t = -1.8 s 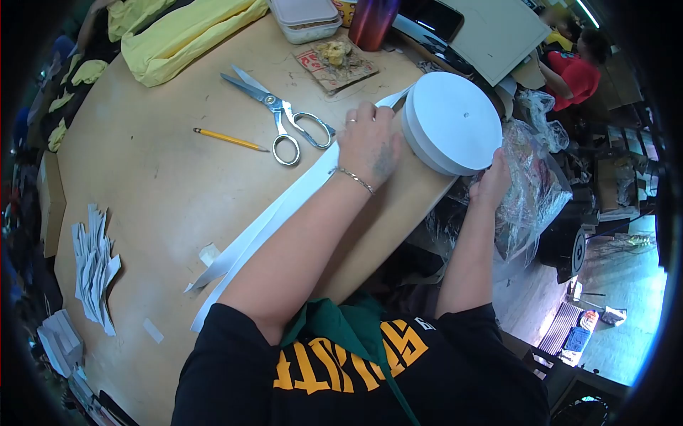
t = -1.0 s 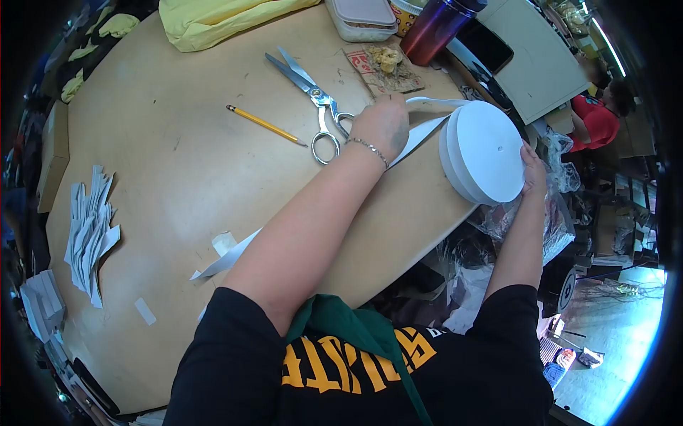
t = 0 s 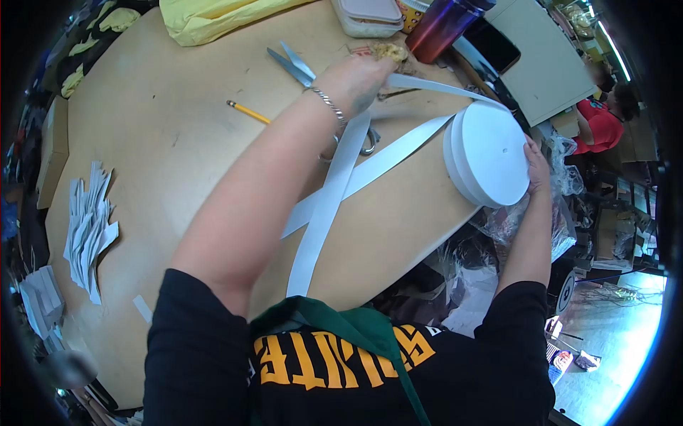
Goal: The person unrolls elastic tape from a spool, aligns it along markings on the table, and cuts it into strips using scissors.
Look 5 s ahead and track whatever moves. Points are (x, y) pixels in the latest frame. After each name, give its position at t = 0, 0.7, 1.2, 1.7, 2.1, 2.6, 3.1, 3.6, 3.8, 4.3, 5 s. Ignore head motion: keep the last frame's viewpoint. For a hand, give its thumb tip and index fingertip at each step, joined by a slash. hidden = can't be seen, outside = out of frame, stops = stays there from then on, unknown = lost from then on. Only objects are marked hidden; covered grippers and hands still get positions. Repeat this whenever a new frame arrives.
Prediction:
white elastic tape strand: (352, 138) (247, 181) (286, 177) (291, 154) (280, 146) (276, 165) (274, 179) (285, 174) (283, 179) (283, 164) (307, 200)
left hand: (374, 79)/(375, 71) (166, 240)/(178, 213) (162, 262)/(163, 246) (145, 237)/(146, 237) (99, 258)/(107, 252) (103, 290)/(111, 281) (112, 305)/(120, 291) (109, 306)/(117, 294) (110, 311)/(118, 298) (115, 301)/(119, 288) (186, 289)/(188, 278)
right hand: (525, 143)/(521, 134) (525, 136)/(520, 126) (521, 135)/(514, 127) (520, 135)/(517, 133) (494, 204)/(509, 165) (490, 198)/(517, 154) (489, 209)/(508, 152) (493, 209)/(508, 149) (494, 208)/(506, 148) (500, 205)/(507, 147) (487, 197)/(509, 143)

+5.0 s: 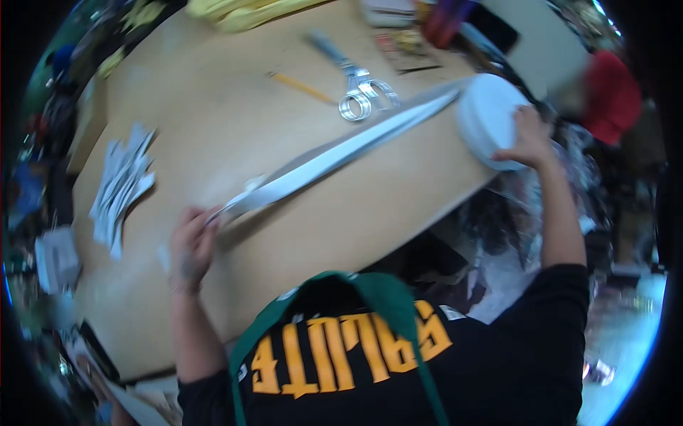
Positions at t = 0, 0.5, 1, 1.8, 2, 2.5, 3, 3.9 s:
white elastic tape strand: (336, 145) (314, 137) (326, 145) (325, 138) (346, 129) (334, 137) (312, 146) (330, 147)
white elastic tape strand: (336, 158) (331, 154) (344, 152) (362, 137) (374, 133) (363, 138) (353, 144) (363, 143)
left hand: (214, 220)/(219, 210) (214, 203)/(215, 197) (231, 209)/(229, 201) (223, 209)/(222, 197) (224, 202)/(223, 200) (224, 204)/(222, 203) (222, 205)/(219, 206) (216, 218)/(213, 219)
right hand: (501, 160)/(517, 113) (508, 154)/(522, 111) (506, 152)/(522, 112) (502, 158)/(518, 114) (502, 159)/(519, 116) (495, 148)/(522, 116) (503, 145)/(524, 116) (507, 158)/(522, 118)

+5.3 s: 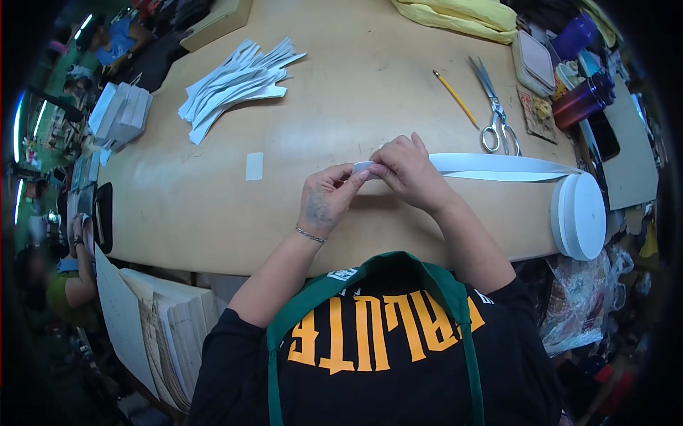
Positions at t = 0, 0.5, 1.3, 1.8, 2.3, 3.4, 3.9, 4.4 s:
white elastic tape strand: (464, 162) (466, 165) (475, 176) (449, 171) (452, 165) (455, 163) (445, 164) (410, 180)
white elastic tape strand: (486, 176) (488, 178) (532, 186) (448, 185) (463, 179) (475, 176) (452, 175) (427, 191)
left hand: (365, 173)/(367, 170) (366, 175)/(367, 171) (348, 175)/(350, 176) (302, 193)/(307, 193) (304, 187)/(308, 188) (312, 171)/(314, 170) (296, 171)/(302, 168) (243, 202)/(246, 203)
right hand: (373, 172)/(376, 166) (376, 175)/(379, 169) (587, 249)/(578, 266) (583, 241)/(583, 253) (601, 228)/(594, 225) (379, 160)/(388, 127) (590, 227)/(588, 235) (592, 226)/(587, 221)

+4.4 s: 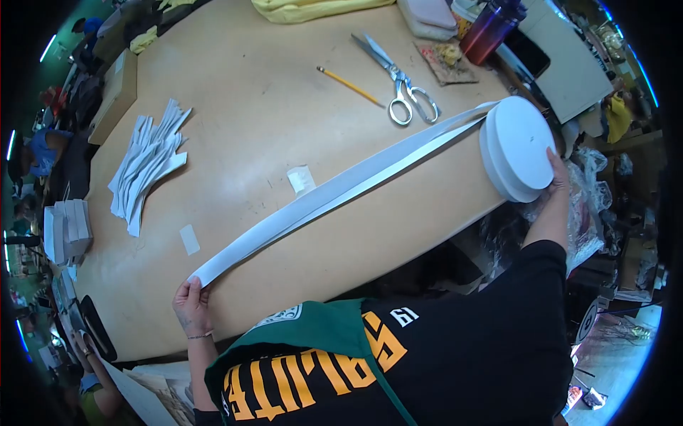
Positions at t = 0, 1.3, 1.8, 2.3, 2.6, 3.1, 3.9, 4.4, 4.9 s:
white elastic tape strand: (336, 186) (282, 212) (300, 188) (304, 185) (265, 207) (272, 211) (262, 223) (247, 216) (247, 217)
white elastic tape strand: (357, 190) (328, 203) (320, 195) (319, 202) (299, 217) (291, 221) (272, 235) (265, 238) (266, 240)
left hand: (194, 277)/(197, 275) (193, 265)/(199, 265) (188, 264)/(196, 262) (188, 267)/(193, 265) (191, 270)/(196, 268) (191, 269)/(197, 265) (197, 269)/(202, 267) (190, 267)/(194, 259) (192, 267)/(193, 256)
right hand: (547, 147)/(540, 143) (225, 249)/(215, 248) (218, 242)/(214, 241) (224, 242)/(216, 242) (218, 248)/(205, 248) (222, 262)/(212, 263) (221, 274)/(212, 270) (207, 267)/(190, 252) (205, 268)/(189, 252)

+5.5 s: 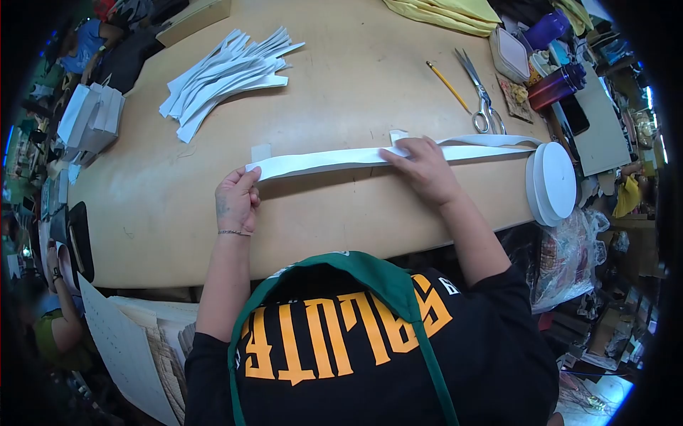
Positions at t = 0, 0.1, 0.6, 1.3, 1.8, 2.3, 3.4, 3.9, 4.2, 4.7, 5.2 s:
white elastic tape strand: (368, 155) (381, 157) (381, 157) (396, 152) (393, 155) (361, 149) stops
white elastic tape strand: (464, 153) (476, 156) (472, 155) (441, 157) (452, 154) (457, 149) (408, 149) stops
left hand: (257, 168)/(257, 168) (259, 168)/(260, 169) (262, 168)/(262, 168) (261, 164)/(261, 166) (258, 160)/(259, 158) (273, 157)/(273, 157) (271, 177)/(263, 169) (268, 173)/(263, 170) (266, 173)/(263, 166) (273, 175)/(272, 170) (273, 174)/(268, 173)
right hand: (402, 168)/(388, 154) (415, 171)/(403, 159) (404, 160)/(404, 137) (328, 185)/(326, 157) (323, 168)/(305, 143) (353, 161)/(355, 129) (289, 173)/(287, 160) (289, 163)/(282, 153) (291, 162)/(285, 153) (291, 162)/(286, 153) (290, 167)/(281, 159)

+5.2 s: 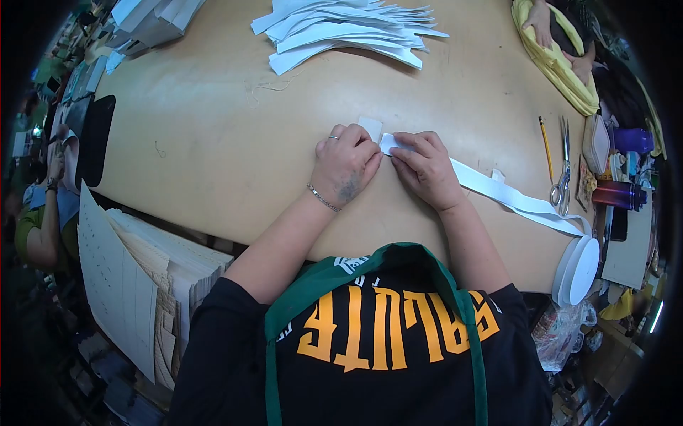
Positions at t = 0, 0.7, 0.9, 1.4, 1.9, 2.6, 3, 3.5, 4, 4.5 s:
white elastic tape strand: (483, 183) (485, 184) (488, 185) (478, 180) (474, 167) (467, 166) (492, 176) (486, 174) (485, 172) (474, 164)
white elastic tape strand: (520, 212) (523, 216) (527, 217) (557, 224) (562, 226) (556, 220) (543, 215) (539, 215) (538, 215) (529, 200)
left hand: (377, 159)/(372, 155) (374, 155)/(373, 153) (379, 147)/(378, 141) (385, 149)/(384, 147) (384, 150)/(381, 150) (384, 151)/(382, 149) (378, 153)/(382, 145) (362, 153)/(364, 146) (375, 157)/(379, 149) (372, 158)/(380, 147)
right hand: (398, 160)/(395, 149) (396, 159)/(391, 145) (394, 160)/(390, 144) (476, 196)/(486, 172) (489, 187)/(490, 159) (483, 166)/(480, 151) (403, 161)/(402, 150) (402, 157)/(396, 148) stops

